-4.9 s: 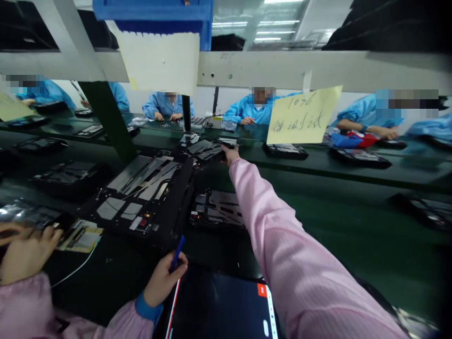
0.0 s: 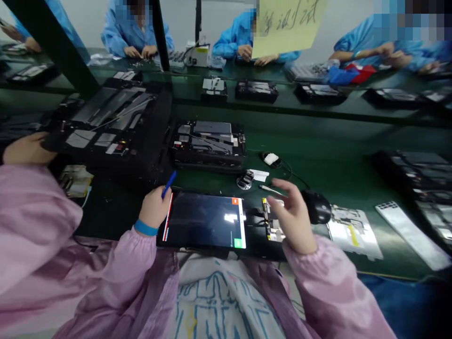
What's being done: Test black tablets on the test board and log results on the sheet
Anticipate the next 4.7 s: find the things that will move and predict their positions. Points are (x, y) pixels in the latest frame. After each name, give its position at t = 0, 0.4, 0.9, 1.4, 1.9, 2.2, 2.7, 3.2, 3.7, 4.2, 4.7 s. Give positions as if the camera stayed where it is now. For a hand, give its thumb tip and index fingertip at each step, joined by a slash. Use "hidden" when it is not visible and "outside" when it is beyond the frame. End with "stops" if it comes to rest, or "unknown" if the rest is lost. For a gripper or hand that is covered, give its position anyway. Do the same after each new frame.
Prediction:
blue pen: (169, 185) (170, 182) (165, 181) (165, 181) (165, 181) (164, 183) (163, 182) (167, 182) (174, 188) (172, 188) (138, 223)
left hand: (169, 189)/(170, 191) (172, 188)/(172, 190) (172, 187)/(171, 185) (172, 189)/(172, 185) (171, 189)/(172, 187) (170, 190)/(171, 189) (171, 189)/(171, 188) (174, 189)/(173, 186) (174, 194)/(172, 189) (177, 197)/(170, 198) (152, 220)/(151, 216)
right hand: (266, 196)/(271, 183) (271, 218)/(274, 207) (256, 242)/(252, 237) (277, 209)/(282, 199) (277, 222)/(268, 215) (277, 224)/(269, 219) (278, 220)/(271, 215) (277, 220)/(274, 219) (276, 223)/(273, 226) (242, 225)/(243, 215) (261, 229)/(257, 232)

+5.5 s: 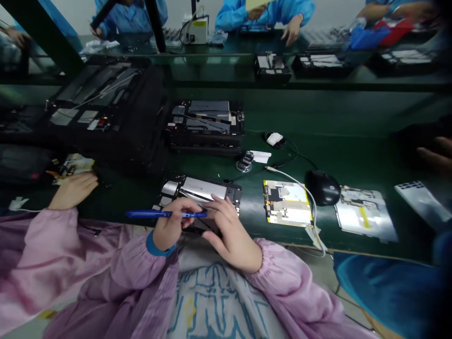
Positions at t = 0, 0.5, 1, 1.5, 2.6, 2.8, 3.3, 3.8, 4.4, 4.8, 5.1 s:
black tablet: (198, 201) (202, 203) (198, 204) (198, 204) (253, 168) (314, 97) (226, 91) (213, 92) stops
black tablet: (206, 118) (206, 118) (206, 118) (206, 118) (206, 118) (206, 118) (206, 118) (196, 110) (205, 221) (206, 209) (206, 209)
blue pen: (166, 215) (172, 208) (201, 218) (192, 217) (138, 194) (202, 180) (219, 178) (215, 178) (141, 208) (164, 201) (164, 201)
left hand: (180, 211)/(197, 213) (205, 212)/(203, 220) (220, 224)/(215, 230) (211, 215)/(205, 221) (158, 189)/(165, 193) (218, 182)/(212, 188) (231, 184)/(226, 184) (232, 186)/(225, 188) (152, 193)/(156, 194) (177, 194)/(174, 191) (176, 193)/(172, 191)
right hand: (208, 226)/(205, 214) (249, 181)/(243, 190) (247, 168)/(245, 170) (220, 227)/(220, 225) (311, 178)/(321, 155) (351, 111)/(383, 97) (246, 83)/(251, 88) (222, 94)/(234, 86) (248, 207)/(256, 187) (218, 224)/(228, 190) (228, 207)/(225, 197)

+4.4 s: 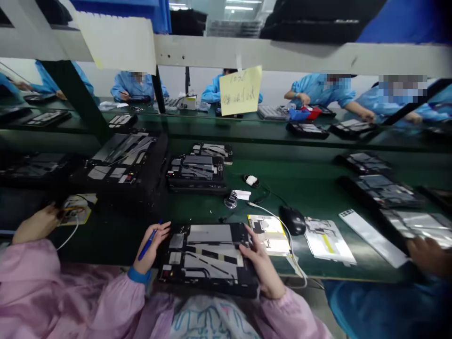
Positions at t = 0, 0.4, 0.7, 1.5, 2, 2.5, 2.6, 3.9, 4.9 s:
black tablet: (206, 255) (206, 244) (206, 244) (209, 241) (219, 257) (220, 243) (212, 240) (245, 228) (245, 228)
blue pen: (148, 244) (169, 237) (169, 237) (155, 248) (153, 250) (152, 251) (153, 248) (262, 226) (254, 226)
left hand: (160, 229)/(162, 230) (181, 230)/(178, 227) (180, 229)/(175, 227) (172, 229)/(163, 237) unknown
right hand: (241, 240)/(246, 222) (217, 258)/(224, 226) (224, 241)/(222, 232) (248, 256)/(233, 254) (264, 221)/(237, 227) (255, 241)/(252, 213) (249, 244)/(250, 218) (278, 236)/(281, 233) (269, 237)/(264, 230)

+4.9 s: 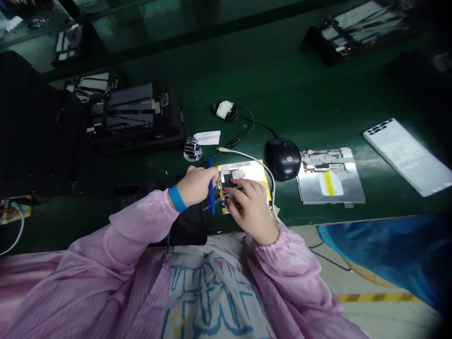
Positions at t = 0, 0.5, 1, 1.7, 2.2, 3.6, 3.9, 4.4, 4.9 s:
black tablet: (168, 218) (168, 218) (168, 218) (168, 218) (168, 218) (168, 218) (168, 218) (149, 222) (135, 231)
blue pen: (211, 188) (211, 187) (215, 186) (213, 185) (225, 202) (216, 200) (214, 199) (111, 201) (102, 207)
left hand: (213, 184)/(213, 186) (213, 183)/(214, 187) (211, 183)/(217, 186) (219, 182)/(214, 180) (231, 196)/(227, 201) (214, 194)/(217, 198) (218, 195)/(216, 196) (124, 194)/(114, 195) (111, 200)/(101, 204)
right hand: (229, 199)/(224, 190) (228, 199)/(224, 190) (228, 199)/(222, 189) (235, 195)/(224, 185) (243, 198)/(237, 195) (230, 207)/(226, 194) (226, 207)/(223, 194) (225, 195)/(229, 176) (219, 193)/(225, 173)

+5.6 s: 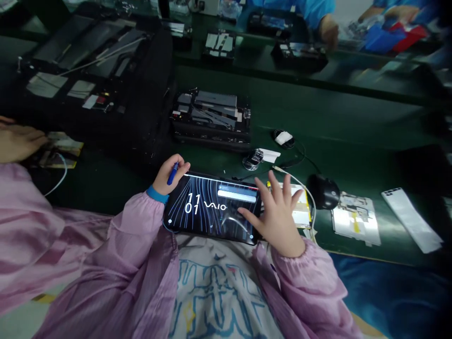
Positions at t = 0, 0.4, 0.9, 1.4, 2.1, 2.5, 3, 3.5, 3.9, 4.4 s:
black tablet: (213, 207) (212, 207) (207, 209) (205, 215) (216, 210) (219, 208) stops
blue pen: (173, 173) (173, 172) (169, 171) (160, 170) (171, 173) (172, 173) (172, 173) (172, 173) (178, 175) (177, 174)
left hand: (189, 164)/(181, 170) (191, 163)/(183, 171) (185, 159)/(182, 170) (176, 154)/(177, 164) (191, 164)/(181, 168) (192, 164)/(182, 167) (193, 162)/(182, 165) (193, 164)/(182, 166) (198, 185)/(183, 168) (198, 179)/(184, 168)
right hand: (236, 212)/(248, 185) (206, 238)/(194, 218) (203, 212)/(203, 184) (185, 170)/(181, 172) (310, 187)/(314, 188) (266, 232)/(267, 235) (192, 312)/(177, 275) (249, 216)/(247, 204) (210, 193)/(199, 182) (315, 198)/(315, 202)

